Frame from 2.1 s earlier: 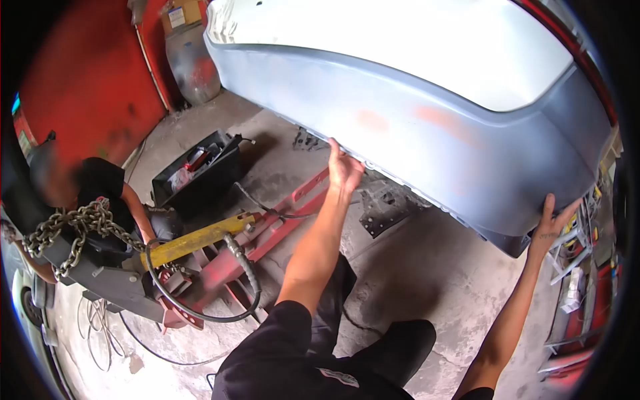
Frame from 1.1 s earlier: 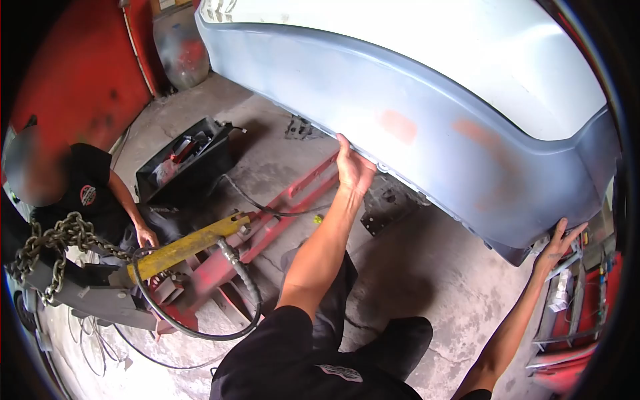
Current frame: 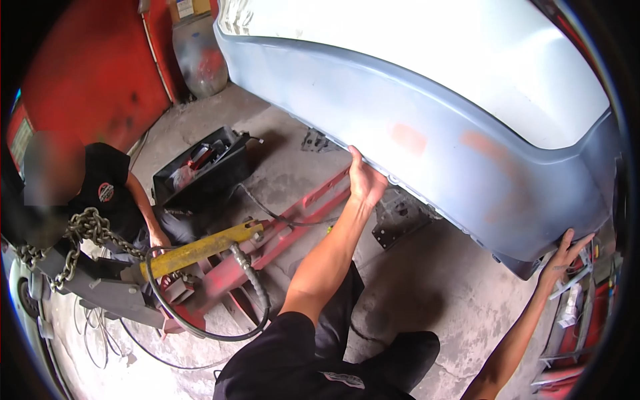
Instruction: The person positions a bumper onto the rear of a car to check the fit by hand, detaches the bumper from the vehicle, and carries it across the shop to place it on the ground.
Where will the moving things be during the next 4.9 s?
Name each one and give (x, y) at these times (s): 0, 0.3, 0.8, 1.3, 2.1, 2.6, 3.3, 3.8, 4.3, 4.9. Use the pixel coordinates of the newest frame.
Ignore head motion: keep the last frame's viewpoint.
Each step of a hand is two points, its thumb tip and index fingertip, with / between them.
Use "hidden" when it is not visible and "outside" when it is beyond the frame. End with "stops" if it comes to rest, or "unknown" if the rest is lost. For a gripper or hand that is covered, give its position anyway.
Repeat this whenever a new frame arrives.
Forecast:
grey primed rear bumper: (425, 136) (425, 136) (433, 141) (459, 160) (482, 178) (478, 176) (453, 161) (454, 162) (483, 180) (494, 178)
left hand: (349, 143)/(377, 134) (350, 143)/(377, 135) (350, 143)/(380, 138) (360, 147)/(386, 148) (385, 162)/(401, 163) (400, 168)/(411, 165) (403, 173)/(413, 169) stops

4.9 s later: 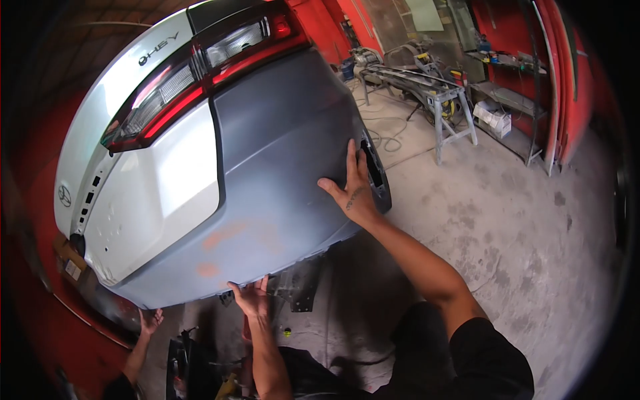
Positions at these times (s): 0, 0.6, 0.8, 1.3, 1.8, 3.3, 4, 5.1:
grey primed rear bumper: (245, 235) (251, 228) (253, 229) (261, 228) (256, 230) (239, 244) (219, 255) (222, 251)
left hand: (228, 281)/(239, 267) (224, 280)/(238, 276) (224, 279)/(239, 277) (268, 336)/(273, 335) (299, 354)/(303, 355) outside/(191, 354) (257, 289)/(234, 245) (227, 302)/(231, 301)
right hand: (320, 180)/(356, 139) (325, 179)/(359, 140) (315, 172)/(335, 129) (292, 143)/(308, 92) (270, 129)/(275, 92) (273, 117)/(272, 88) (277, 119)/(280, 88) (272, 114)/(275, 84)

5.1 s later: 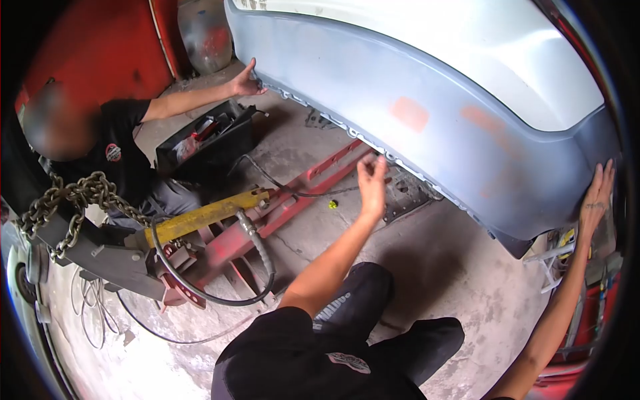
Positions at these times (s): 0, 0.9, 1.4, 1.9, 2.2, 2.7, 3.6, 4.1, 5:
left hand: (382, 155)/(375, 152) (364, 131)/(386, 128) (368, 135)/(394, 134) (374, 134)/(395, 133) (373, 139)/(394, 136) (379, 135)/(395, 136) (390, 139)/(411, 136) (394, 141)/(413, 138) (392, 146)/(410, 140)

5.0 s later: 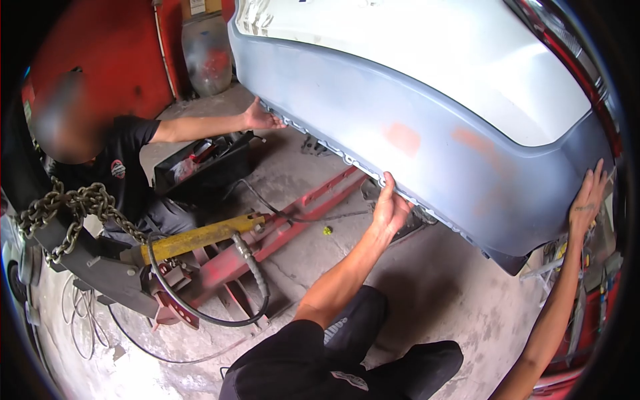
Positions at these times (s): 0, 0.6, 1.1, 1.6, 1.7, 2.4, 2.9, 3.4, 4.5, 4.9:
grey primed rear bumper: (420, 137) (422, 135) (462, 160) (469, 164) (471, 165) (469, 168) (441, 151) (456, 158) (453, 156) (418, 136)
left hand: (385, 171)/(403, 166) (397, 175)/(409, 171) (409, 188)/(418, 178) (410, 188)/(418, 179) (411, 188)/(419, 179) (413, 186)/(421, 180) (410, 185)/(419, 180) stops

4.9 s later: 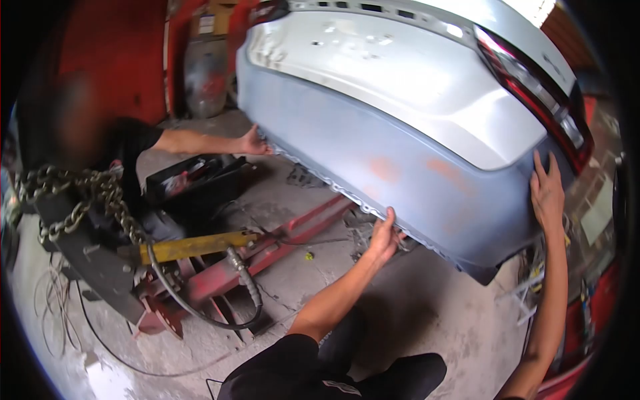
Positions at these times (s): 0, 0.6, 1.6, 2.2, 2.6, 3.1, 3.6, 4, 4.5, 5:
grey primed rear bumper: (400, 166) (395, 164) hidden (399, 168) (400, 166) (402, 168) (408, 172) (426, 179) (429, 181) (431, 180)
left hand: (390, 205)/(395, 202) (388, 204)/(394, 202) (284, 142)/(285, 149) (370, 192)/(369, 189) (374, 191)/(373, 190) (375, 192)/(373, 191) (372, 193)/(374, 189) (378, 193)/(384, 193) (405, 212)/(412, 211) (422, 220)/(416, 221)
right hand: (535, 175)/(540, 148) (519, 184)/(536, 150) unknown

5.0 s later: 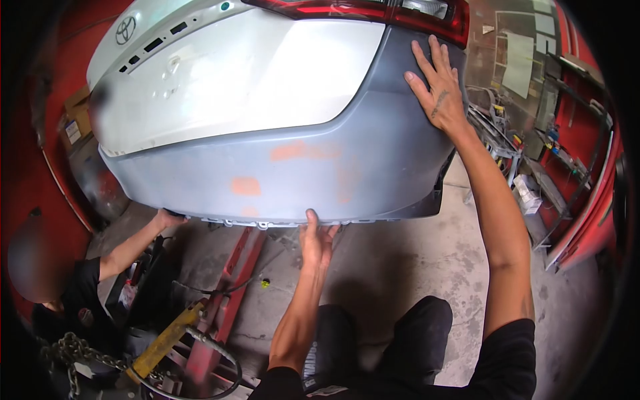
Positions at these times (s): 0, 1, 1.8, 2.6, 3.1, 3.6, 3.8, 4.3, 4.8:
grey primed rear bumper: (284, 170) (258, 174) (263, 171) stops

